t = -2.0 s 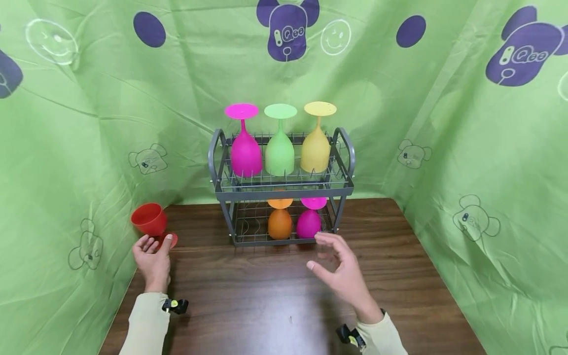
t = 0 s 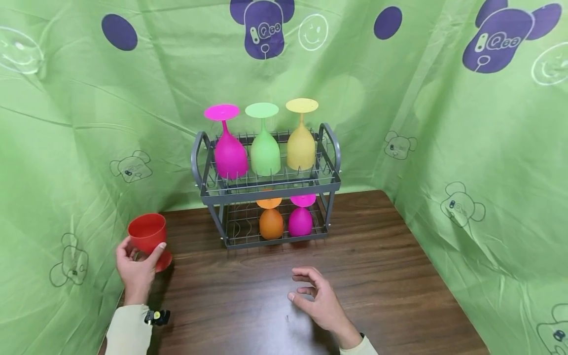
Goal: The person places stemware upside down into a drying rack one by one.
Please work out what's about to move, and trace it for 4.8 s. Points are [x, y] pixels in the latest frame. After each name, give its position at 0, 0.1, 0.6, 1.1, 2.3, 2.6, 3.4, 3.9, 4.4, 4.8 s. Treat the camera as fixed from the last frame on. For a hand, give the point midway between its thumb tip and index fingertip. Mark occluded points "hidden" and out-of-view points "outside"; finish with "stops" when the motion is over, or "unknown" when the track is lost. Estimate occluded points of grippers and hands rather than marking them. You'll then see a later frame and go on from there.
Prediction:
red plastic wine glass: [150, 237] [156, 239] [191, 250] [245, 275] [263, 292] [264, 288] [265, 267] [262, 269] [261, 267] [248, 255]
left hand: [143, 241] [149, 243] [185, 256] [241, 280] [265, 297] [264, 292] [251, 270] [253, 271] [251, 269] [239, 257]
right hand: [289, 286] [289, 286] [287, 283] [281, 276] [276, 289] [278, 286] [287, 276] [285, 279] [287, 276] [299, 260]

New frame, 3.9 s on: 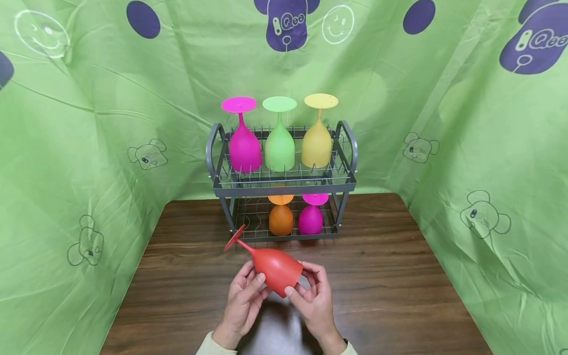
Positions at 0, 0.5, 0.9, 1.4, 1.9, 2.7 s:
red plastic wine glass: [271, 266] [269, 264] [257, 250] [250, 235] [251, 220] [251, 217]
left hand: [261, 267] [259, 265] [248, 252] [244, 235] [245, 219] [245, 218]
right hand: [293, 278] [295, 275] [309, 260] [338, 217] [354, 175] [347, 170]

